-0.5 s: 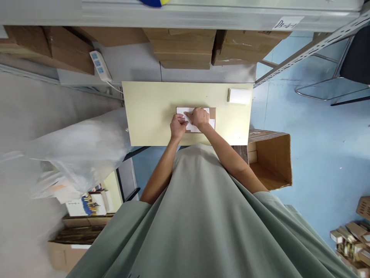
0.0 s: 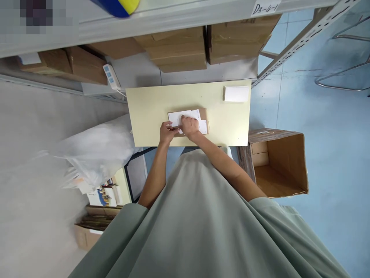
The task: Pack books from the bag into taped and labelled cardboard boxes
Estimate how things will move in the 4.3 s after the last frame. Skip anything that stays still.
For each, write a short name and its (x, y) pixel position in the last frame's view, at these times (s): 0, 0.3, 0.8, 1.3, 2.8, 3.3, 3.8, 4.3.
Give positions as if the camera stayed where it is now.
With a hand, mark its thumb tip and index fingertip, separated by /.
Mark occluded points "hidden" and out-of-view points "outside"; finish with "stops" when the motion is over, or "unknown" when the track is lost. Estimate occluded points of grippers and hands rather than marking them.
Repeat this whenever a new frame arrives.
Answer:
small labelled cardboard box: (188, 121) (188, 123) (204, 134) (240, 176) (250, 147) (249, 146) (247, 144) (248, 109)
large open cardboard carton: (276, 164) (276, 164) (276, 164) (276, 164) (276, 164) (276, 164) (276, 164) (283, 159)
left hand: (180, 130)/(172, 124) (181, 132)/(171, 132) (198, 143)/(193, 142) (229, 179)/(225, 174) unknown
right hand: (181, 126)/(183, 119) (200, 127)/(203, 122) (222, 144)/(225, 139) (258, 184)/(255, 178) (252, 156)/(250, 156) unknown

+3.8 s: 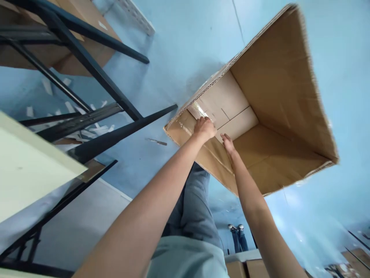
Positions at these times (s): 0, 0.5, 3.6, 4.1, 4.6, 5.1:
small labelled cardboard box: (203, 117) (142, 47) (142, 47) (142, 47) (142, 47) hidden
large open cardboard carton: (251, 112) (266, 132) (160, 17) outside (99, 17) (99, 17)
left hand: (214, 127)/(211, 119) (209, 154)/(213, 137) unknown

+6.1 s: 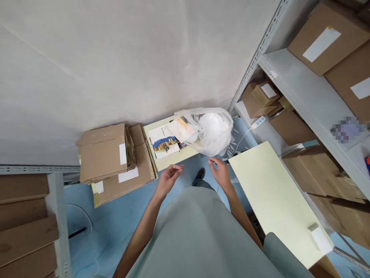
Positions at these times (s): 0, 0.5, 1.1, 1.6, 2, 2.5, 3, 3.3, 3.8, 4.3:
yellow and white paperback book: (181, 127) (181, 127) (181, 127) (181, 127) (181, 127) (181, 127) (179, 130) (167, 126) (139, 117) (198, 138)
large translucent plastic bag: (208, 130) (208, 130) (209, 127) (207, 123) (205, 122) (204, 123) (205, 125) (207, 127) stops
left hand: (184, 169)/(181, 170) (189, 142)/(187, 145) (191, 135)/(193, 136) (197, 122)/(199, 114) (181, 131)/(184, 128) (166, 137)/(165, 133) (168, 127)/(169, 127) (158, 125)/(159, 127) (133, 120)/(134, 123) (187, 132)/(189, 133)
right hand: (210, 161)/(206, 160) (202, 140)/(199, 139) (198, 134)/(196, 131) (218, 115)/(216, 114) (234, 116)/(237, 115) (195, 124)/(198, 124) (187, 134)/(192, 133) (184, 137)/(187, 136) (152, 139)/(156, 135) (206, 143)/(206, 147)

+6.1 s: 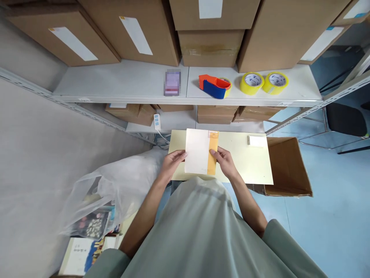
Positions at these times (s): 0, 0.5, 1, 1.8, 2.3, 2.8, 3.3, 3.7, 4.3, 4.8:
yellow and white paperback book: (201, 152) (189, 150) (191, 150) (189, 144) (190, 154) (188, 154) (185, 154) (188, 158) (199, 151) (187, 151)
left hand: (189, 153)/(187, 152) (182, 151)/(180, 154) (191, 157)/(187, 148) (175, 152)/(171, 149) (167, 155)/(168, 157) (169, 159)/(171, 155) (169, 156)/(167, 162) (165, 156)/(169, 161) (200, 172)/(200, 173) (176, 158)/(175, 157)
right hand: (210, 150)/(208, 154) (201, 145)/(202, 141) (192, 150)/(193, 155) (195, 148)/(198, 147) (201, 152)/(202, 151) (202, 153)/(200, 149) (196, 155)/(201, 161) (201, 151)/(200, 156) (193, 143)/(188, 146) (191, 147)/(193, 147)

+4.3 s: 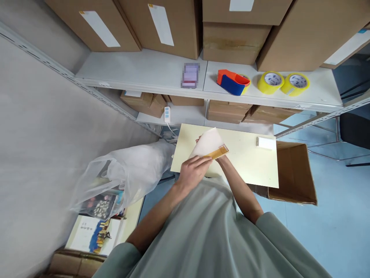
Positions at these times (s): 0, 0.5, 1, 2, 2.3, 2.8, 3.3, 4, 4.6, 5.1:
yellow and white paperback book: (209, 145) (197, 144) (173, 151) (191, 143) stops
white foam wrapping sheet: hidden hidden hidden hidden hidden hidden hidden (126, 183) (89, 199) (74, 201)
left hand: (212, 164)/(212, 165) (189, 149)/(187, 148) (179, 145)/(178, 146) (180, 144)/(181, 139) (169, 156)/(172, 152) (103, 196)/(112, 191) (132, 179)/(134, 172) (139, 186)/(143, 179) (94, 197)/(98, 187) (42, 210)/(52, 193)
right hand: (206, 136)/(199, 139) (203, 140)/(204, 141) (181, 159)/(178, 162) (198, 144)/(200, 145) (187, 153)/(191, 153) (122, 182)/(131, 179) (94, 199)/(104, 195) (100, 199)/(108, 197) (88, 215)/(92, 203) (86, 199)/(95, 197)

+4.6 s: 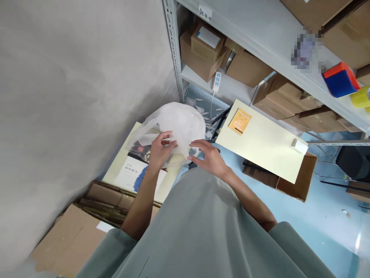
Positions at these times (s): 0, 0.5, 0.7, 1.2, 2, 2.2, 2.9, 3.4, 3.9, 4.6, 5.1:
white foam wrapping sheet: (176, 142) (184, 140) (210, 138) (262, 142) (268, 143) (263, 142) (266, 142) (261, 142) stops
left hand: (176, 141)/(172, 133) (168, 137)/(161, 123) (187, 134)/(168, 114) (240, 129)/(229, 125) (257, 131)/(255, 132) (253, 131)/(251, 132) (258, 140)/(260, 135) (252, 152)/(256, 135) (263, 143)/(262, 136) (262, 147)/(259, 138) (257, 149)/(254, 135)
right hand: (187, 157)/(186, 146) (197, 142)/(194, 142) (233, 141)/(228, 146) (286, 146)/(277, 150) (285, 146)/(277, 149) (277, 146)/(271, 150) (273, 144)/(270, 142) (261, 147)/(265, 141) (261, 144)/(261, 138) (264, 146)/(266, 141) (269, 147)/(273, 143)

